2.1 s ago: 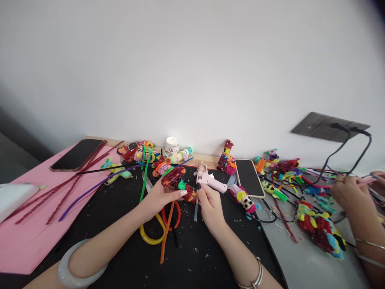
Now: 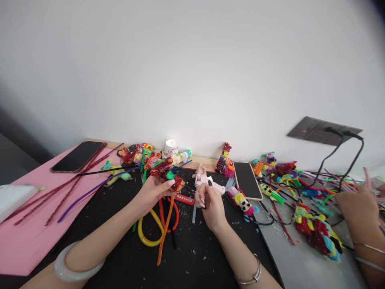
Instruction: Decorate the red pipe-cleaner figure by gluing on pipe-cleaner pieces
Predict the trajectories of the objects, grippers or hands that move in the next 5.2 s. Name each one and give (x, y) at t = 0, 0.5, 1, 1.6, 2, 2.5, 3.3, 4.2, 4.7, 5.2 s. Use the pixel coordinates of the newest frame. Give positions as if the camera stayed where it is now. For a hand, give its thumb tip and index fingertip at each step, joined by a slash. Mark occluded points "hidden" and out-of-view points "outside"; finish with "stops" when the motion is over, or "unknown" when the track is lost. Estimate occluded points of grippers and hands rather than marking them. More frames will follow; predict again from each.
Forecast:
red pipe-cleaner figure: (164, 170) (164, 170) (164, 170) (162, 168) (160, 167) (161, 168) (174, 182) (206, 179) stops
short green pipe-cleaner piece: (143, 157) (143, 157) (143, 157) (143, 157) (143, 157) (143, 157) (143, 157) (144, 152) (145, 149) (145, 145)
left hand: (177, 180)/(176, 173) (175, 179)/(173, 177) (175, 179)/(174, 180) (171, 175)/(172, 179) (171, 174)/(168, 177) (173, 177)/(172, 178) (183, 197)/(184, 180) (149, 161)/(150, 153) (144, 159)/(148, 153) (148, 158)/(145, 150)
right hand: (208, 184)/(204, 200) (196, 193)/(202, 202) (200, 186)/(204, 202) (210, 182)/(211, 192) (201, 185)/(204, 191) (191, 193)/(182, 192) (190, 195)/(190, 184) (200, 186)/(201, 178) stops

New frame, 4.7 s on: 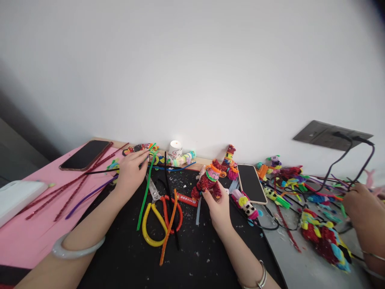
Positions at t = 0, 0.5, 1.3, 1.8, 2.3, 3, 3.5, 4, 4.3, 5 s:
red pipe-cleaner figure: (209, 181) (209, 181) (200, 182) (201, 182) (198, 183) (184, 181) (178, 178) (176, 177) (178, 178) (174, 177)
short green pipe-cleaner piece: (150, 149) (151, 145) (183, 192) (185, 194) (192, 198) (193, 198) (196, 191) (198, 191) (198, 193) (190, 195)
left hand: (149, 159)/(153, 154) (154, 159)/(151, 151) (185, 193)/(184, 187) (183, 195)/(186, 197) (189, 198)/(182, 208) (190, 204)/(187, 205) (187, 193)/(180, 200) (188, 193)/(185, 196) (188, 195)/(186, 195) (186, 191)/(183, 191)
right hand: (203, 187)/(204, 180) (204, 188)/(205, 181) (196, 190)/(195, 182) (197, 189)/(196, 182) (194, 191)/(193, 184) (189, 199)/(187, 191) (195, 193)/(192, 191) (198, 192)/(193, 191) (197, 193)/(192, 193) (193, 197)/(192, 200)

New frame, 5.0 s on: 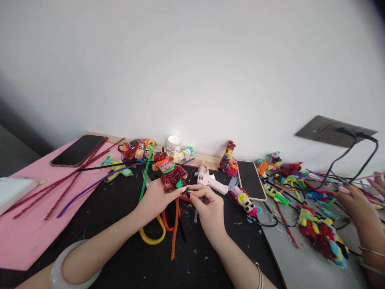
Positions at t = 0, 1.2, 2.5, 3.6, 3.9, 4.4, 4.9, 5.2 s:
short green pipe-cleaner piece: (189, 193) (196, 187) (192, 174) (198, 183) (197, 183) (194, 184) (191, 187) (199, 182)
left hand: (184, 188)/(181, 188) (189, 191)/(187, 191) (184, 182)/(186, 184) (188, 185)/(186, 186) (188, 186)/(187, 185) (188, 186)/(190, 181) stops
right hand: (192, 194)/(191, 198) (203, 185)/(205, 186) (183, 197)/(179, 195) (186, 197)/(183, 200) (186, 194)/(185, 197) (190, 191)/(189, 195) (193, 190)/(191, 192) (200, 185)/(204, 176)

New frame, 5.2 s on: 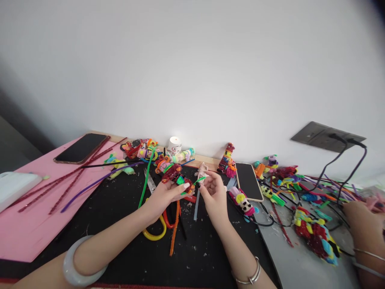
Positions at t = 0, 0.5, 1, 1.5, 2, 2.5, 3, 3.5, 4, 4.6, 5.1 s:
red pipe-cleaner figure: (172, 173) (176, 174) (174, 176) (174, 178) (175, 177) (168, 175) (169, 177) (167, 176) (169, 178) (171, 180) (170, 181)
short green pipe-cleaner piece: (199, 181) (197, 184) (196, 186) (196, 187) (197, 187) (192, 175) (195, 176) (193, 175) (192, 174) (195, 180) (196, 179)
left hand: (189, 183)/(192, 177) (189, 185)/(192, 186) (190, 189)/(192, 185) (191, 192)/(193, 182) (188, 191)/(191, 188) (186, 184)/(187, 179) (189, 184)/(188, 180) (186, 183)/(186, 181) (186, 183)/(184, 181) (189, 188)/(187, 183) (190, 192)/(190, 185)
right hand: (200, 184)/(204, 176) (196, 185)/(199, 191) (197, 186)/(198, 192) (201, 187)/(197, 190) (200, 185)/(198, 191) (195, 192)/(196, 184) (190, 193)/(188, 198) (193, 192)/(190, 196) (191, 193)/(188, 199) (196, 189)/(195, 199) (199, 188)/(196, 198)

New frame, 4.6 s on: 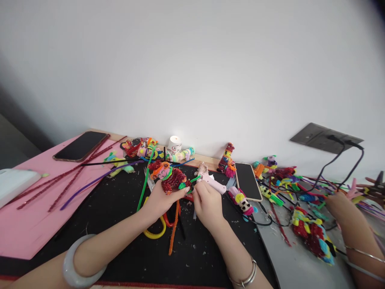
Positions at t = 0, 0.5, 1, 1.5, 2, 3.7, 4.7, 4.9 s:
short green pipe-cleaner piece: (195, 179) (196, 178) (196, 180) (196, 180) (195, 180) (191, 188) (192, 184) (191, 184)

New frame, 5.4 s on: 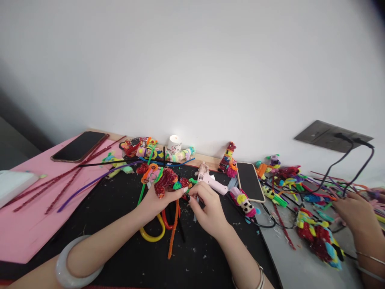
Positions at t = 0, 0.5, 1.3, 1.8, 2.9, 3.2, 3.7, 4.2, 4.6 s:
short green pipe-cleaner piece: (192, 181) (194, 186) (190, 184) (190, 185) (190, 190) (190, 190) (190, 189) (191, 187) (196, 184)
left hand: (188, 186)/(187, 183) (189, 191)/(181, 190) (187, 187)/(182, 184) (187, 189)/(182, 189) (189, 187)/(188, 189) (190, 189)/(188, 190) (188, 186)/(187, 188) (188, 187)/(189, 186) (191, 191)/(192, 185)

